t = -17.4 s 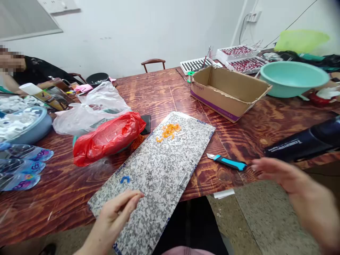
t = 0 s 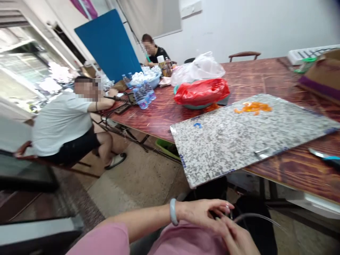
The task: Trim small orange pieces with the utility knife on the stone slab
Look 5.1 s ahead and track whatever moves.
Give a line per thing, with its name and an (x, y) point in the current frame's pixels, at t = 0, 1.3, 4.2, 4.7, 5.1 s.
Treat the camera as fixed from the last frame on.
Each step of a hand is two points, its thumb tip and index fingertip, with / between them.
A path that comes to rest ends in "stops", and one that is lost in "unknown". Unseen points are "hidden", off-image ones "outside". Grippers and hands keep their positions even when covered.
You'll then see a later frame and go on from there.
long clear plastic tube: (249, 215) (154, 194) (262, 214) (225, 153) (192, 150)
left hand: (226, 238)/(231, 209) (139, 160)/(142, 169) unknown

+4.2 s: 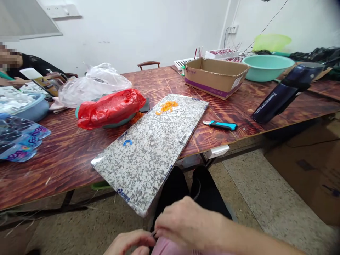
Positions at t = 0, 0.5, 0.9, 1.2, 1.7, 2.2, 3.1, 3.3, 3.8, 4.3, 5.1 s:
long clear plastic tube: (197, 194) (153, 167) (116, 189) (143, 182) (156, 130) (178, 151) (181, 157) (181, 156) (181, 156) (179, 142) (179, 141)
right hand: (158, 235)/(161, 233) (222, 155)/(214, 155) (186, 174)/(179, 175) (153, 188)/(151, 192) (195, 143)/(189, 140) (204, 158)/(199, 158) (201, 167)/(196, 167) (202, 167)/(196, 168) (201, 170)/(196, 170) (217, 136)/(213, 134) (208, 122)/(206, 123)

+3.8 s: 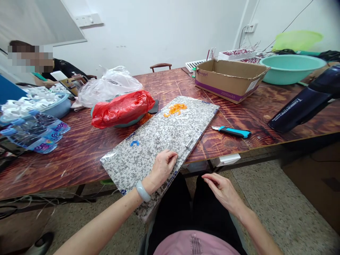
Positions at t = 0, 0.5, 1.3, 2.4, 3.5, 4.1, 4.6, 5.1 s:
teal and black utility knife: (232, 132) (232, 132) (226, 134) (204, 143) (203, 158) (200, 155) (196, 153) (198, 153)
long clear plastic tube: (187, 162) (186, 147) (186, 147) (186, 146) (184, 147) stops
left hand: (177, 156)/(179, 159) (184, 148)/(182, 151) (183, 152)/(183, 153) (183, 151)/(183, 152) (182, 151)/(183, 152) (183, 151)/(183, 153) (180, 152)/(179, 154) (177, 151)/(177, 153)
right hand: (208, 180)/(202, 179) (227, 145)/(223, 141) (218, 128)/(216, 129) (196, 142)/(193, 137) (192, 152)/(194, 153) (193, 153)/(195, 152) (197, 154)/(194, 152) (196, 155)/(194, 152)

